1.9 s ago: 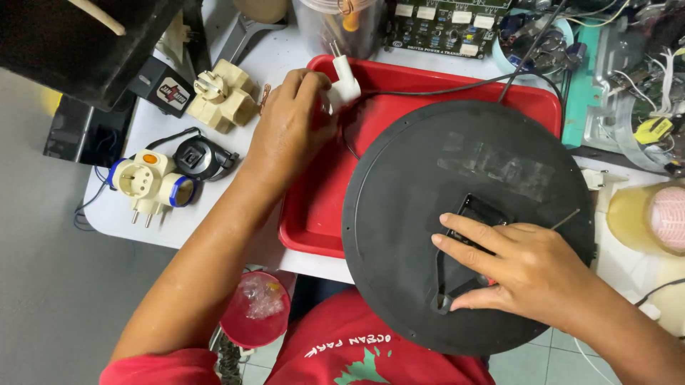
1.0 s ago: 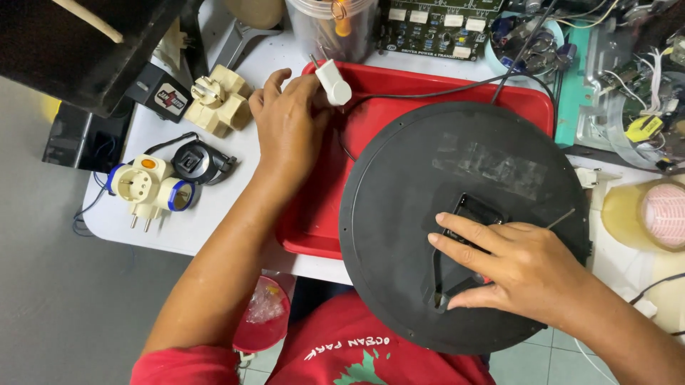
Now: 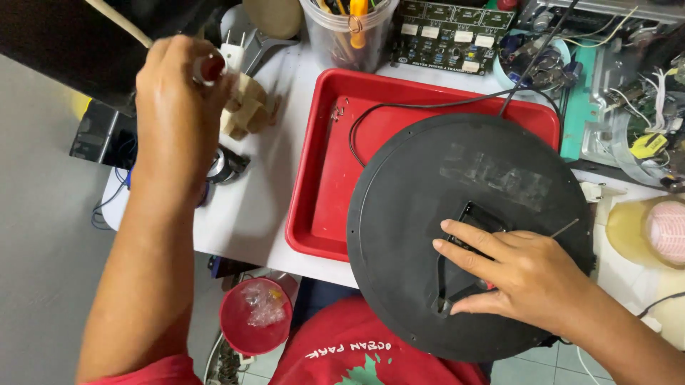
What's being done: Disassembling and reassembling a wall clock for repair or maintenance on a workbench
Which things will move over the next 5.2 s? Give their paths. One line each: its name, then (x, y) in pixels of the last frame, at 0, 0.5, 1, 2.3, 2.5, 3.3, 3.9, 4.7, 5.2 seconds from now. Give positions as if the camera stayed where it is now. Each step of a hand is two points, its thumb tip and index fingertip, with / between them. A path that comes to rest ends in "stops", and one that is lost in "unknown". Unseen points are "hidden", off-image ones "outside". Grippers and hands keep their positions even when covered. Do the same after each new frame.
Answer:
red and black screwdriver: (503, 274) (507, 276) (506, 277) (505, 276) (503, 275) (511, 278) (423, 261) (399, 263) (480, 221)
white plug-in lamp socket: (221, 63) hidden hidden (236, 34) (236, 34) (236, 34) (236, 34) (236, 34) hidden
tiny metal screw: hidden hidden hidden hidden hidden (301, 155) (360, 239) (343, 250) (302, 228)
left hand: (227, 81)/(213, 60) (242, 34)/(237, 29) (236, 35)/(236, 32) (347, 101)/(348, 106) (372, 121)/(350, 118) (302, 161)/(309, 162) (350, 236)/(358, 246) (342, 251)/(338, 252) (297, 231)/(300, 221)
right hand: (450, 307)/(441, 248) (452, 310)/(444, 249) (452, 311)/(444, 250) (450, 308)/(443, 249) (449, 307)/(443, 248) (450, 318)/(447, 244) (376, 246)/(372, 240) (349, 245)/(349, 243) (471, 208)/(458, 186)

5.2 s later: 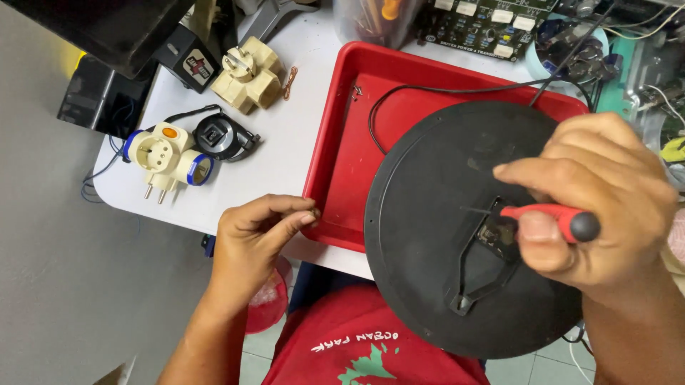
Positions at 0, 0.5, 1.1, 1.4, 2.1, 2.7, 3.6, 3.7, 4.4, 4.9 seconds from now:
red and black screwdriver: (532, 219) (505, 187) (503, 188) (504, 189) (450, 216) (444, 221) (405, 207) (406, 202) (408, 215) (415, 204)
tiny metal screw: (315, 213) (366, 216) (377, 216) (380, 215) (376, 219) (375, 222) hidden hidden (376, 220) (370, 220)
left hand: (310, 217)/(313, 205) (357, 220)/(363, 214) (365, 222)/(374, 215) (366, 220)/(378, 217) (373, 227)/(374, 220) (373, 227)/(374, 220) (369, 228)/(368, 221) (371, 228)/(370, 220) (371, 224)/(373, 218) (376, 247)/(371, 208)
right hand: (531, 205)/(503, 178) (502, 194)/(481, 167) (490, 196)/(478, 169) (485, 196)/(478, 170) (426, 221)/(428, 218) (417, 225)/(426, 225) (362, 230)/(381, 206) (364, 212)/(379, 200) (414, 229)/(394, 202) (413, 226)/(409, 190)

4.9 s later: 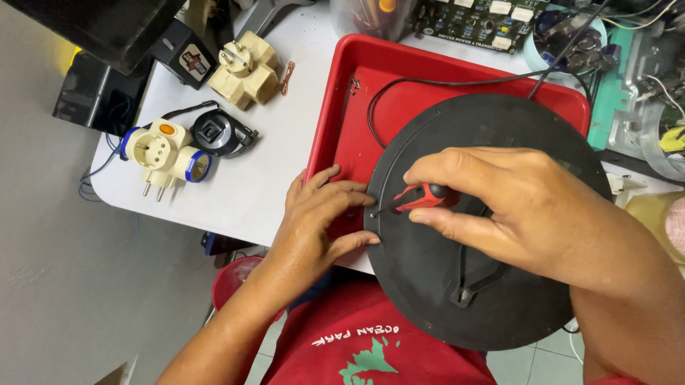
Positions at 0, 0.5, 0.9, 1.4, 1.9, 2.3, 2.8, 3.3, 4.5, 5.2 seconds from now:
red and black screwdriver: (417, 198) (399, 199) (407, 201) (412, 196) (412, 193) (404, 199) (401, 205) (405, 200) (400, 210) (391, 203)
tiny metal screw: (372, 215) (375, 216) (377, 216) (377, 216) (373, 220) (373, 225) (374, 225) (376, 226) stops
left hand: (378, 242)/(372, 203) (368, 222)/(368, 214) (374, 222)/(370, 214) (374, 221)/(372, 214) (390, 278)/(366, 179) (387, 248)/(369, 190) (373, 220)/(369, 212) (394, 253)/(370, 208) (397, 260)/(366, 191) (399, 257)/(371, 189)
right hand: (416, 220)/(412, 184) (348, 228)/(422, 194) (408, 215)/(400, 195) (402, 228)/(393, 152) (413, 212)/(428, 184) (358, 205)/(451, 208) (397, 237)/(391, 178) (397, 206)/(436, 199) (419, 220)/(414, 211) (388, 202)/(364, 148)

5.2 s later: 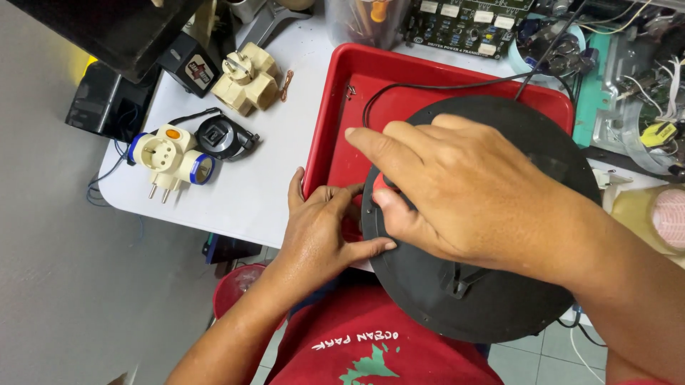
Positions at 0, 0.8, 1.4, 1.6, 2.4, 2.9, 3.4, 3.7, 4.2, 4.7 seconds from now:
red and black screwdriver: (381, 187) (394, 184) (385, 187) (383, 191) (392, 191) (383, 194) (389, 196) (393, 194) (391, 194) (390, 200)
left hand: (394, 247)/(366, 184) (393, 246)/(369, 189) (394, 246)/(365, 192) (394, 241)/(367, 204) (393, 246)/(362, 215) (392, 242)/(362, 215) (393, 244)/(363, 217) (393, 244)/(363, 214) (393, 244)/(360, 217) (393, 241)/(365, 212)
right hand: (379, 185)/(355, 137) (393, 201)/(427, 184) (396, 193)/(375, 162) (399, 204)/(382, 187) (368, 198)/(423, 185) (400, 208)/(387, 194) (400, 209)/(397, 199) (380, 212)/(418, 191) (364, 202)/(421, 189) (402, 215)/(391, 202)

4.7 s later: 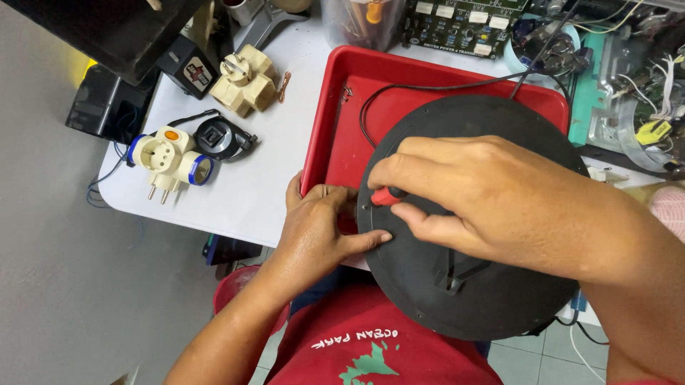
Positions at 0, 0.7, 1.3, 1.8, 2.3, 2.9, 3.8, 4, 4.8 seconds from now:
round black wall clock: (477, 218) (477, 219) (476, 220) (476, 222) (474, 222) (479, 227) (467, 223) (463, 221) (481, 212)
red and black screwdriver: (384, 197) (385, 198) (389, 195) (389, 197) (407, 187) (480, 278) (532, 344) (523, 334) (531, 348)
left hand: (390, 239)/(362, 211) (390, 242)/(356, 218) (389, 242)/(358, 217) (388, 242)/(356, 219) (387, 241)/(356, 211) (387, 237)/(362, 187) (400, 173)/(383, 164) (412, 179)/(386, 168) (398, 186)/(391, 162)
right hand: (396, 212)/(385, 199) (380, 212)/(415, 202) (367, 201)/(426, 193) (363, 202)/(425, 194) (383, 188)/(443, 183) unknown

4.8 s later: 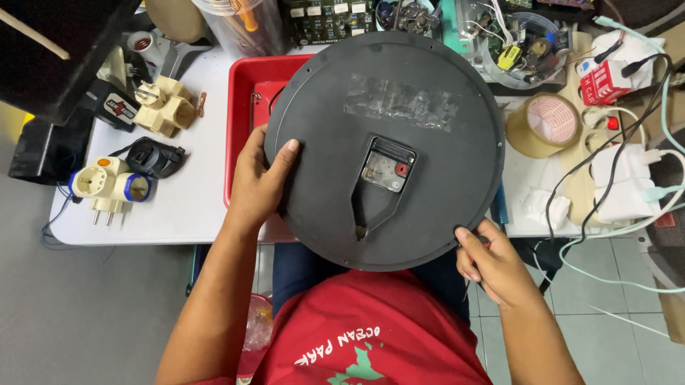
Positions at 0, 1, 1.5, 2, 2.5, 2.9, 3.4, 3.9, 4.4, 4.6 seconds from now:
round black wall clock: (384, 151) (381, 157) (394, 139) (400, 88) (364, 103) (343, 200) (201, 151) (179, 116) (250, 103) (288, 116)
red and black screwdriver: (476, 267) (476, 251) (503, 244) (535, 202) (560, 117) (498, 151) (433, 150) hidden hidden hidden
left hand: (294, 139)/(290, 125) (298, 140)/(291, 131) (282, 131)/(280, 116) (250, 110)/(249, 90) (188, 122)/(216, 91) (228, 208)/(253, 188) (114, 252)/(130, 219) (113, 250)/(129, 208) (187, 207)/(216, 183) (220, 209)/(245, 188)
right hand: (463, 232)/(451, 219) (460, 232)/(448, 228) (493, 224)/(491, 236) (505, 186)/(505, 183) (519, 111)/(514, 116) (457, 155)/(459, 165) (386, 159)/(362, 147) (354, 163)/(351, 171) (522, 81)/(537, 68) (522, 82)/(539, 70)

